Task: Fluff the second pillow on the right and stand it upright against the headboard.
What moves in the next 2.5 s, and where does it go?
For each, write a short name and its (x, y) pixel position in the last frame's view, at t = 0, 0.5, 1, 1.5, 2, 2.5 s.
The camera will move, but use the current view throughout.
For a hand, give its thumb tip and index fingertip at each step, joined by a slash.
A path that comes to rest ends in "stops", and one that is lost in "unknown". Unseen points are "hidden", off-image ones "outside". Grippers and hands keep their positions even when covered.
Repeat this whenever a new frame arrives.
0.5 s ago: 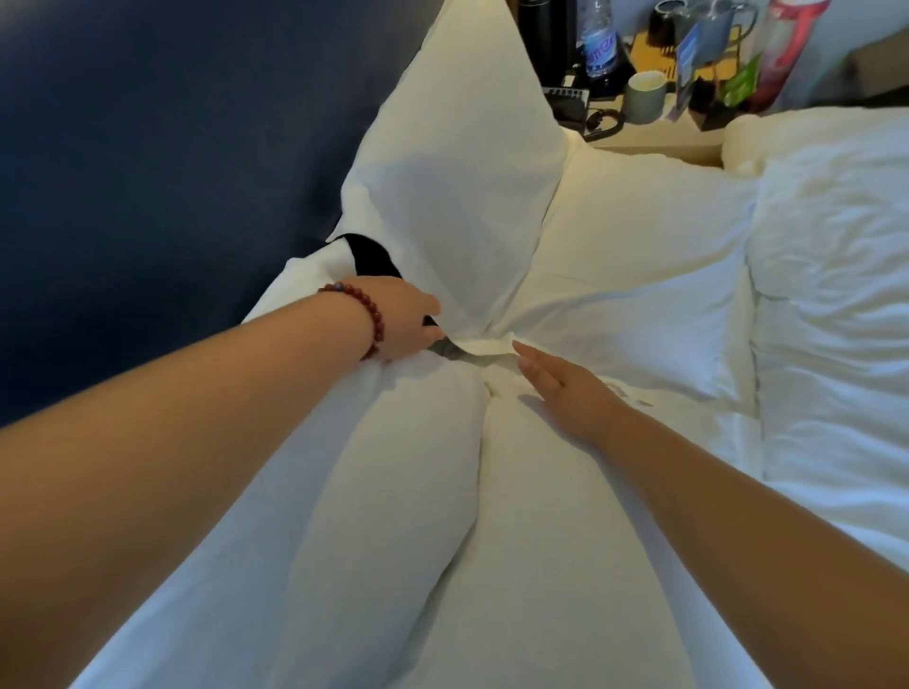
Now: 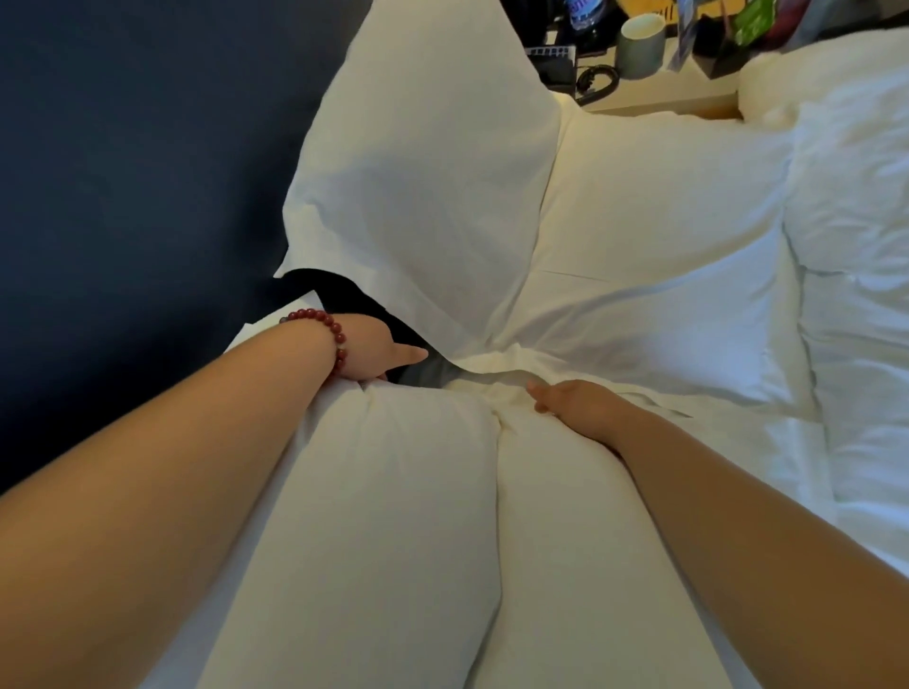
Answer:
white pillow: (334, 533) (335, 526) (337, 534) (333, 528) (290, 497) (290, 497)
white pillow: (618, 547) (627, 550) (625, 555) (621, 563) (658, 592) (680, 665)
left hand: (423, 347)/(379, 387) (447, 368)/(416, 401) (456, 377)/(423, 393) (444, 348)/(413, 370) (635, 459)/(597, 441) (736, 594)/(691, 505)
right hand: (525, 383)/(535, 415) (530, 390)/(539, 414) (557, 381)/(585, 411) (604, 365)/(595, 385) (696, 410)/(721, 422) (879, 492)/(858, 523)

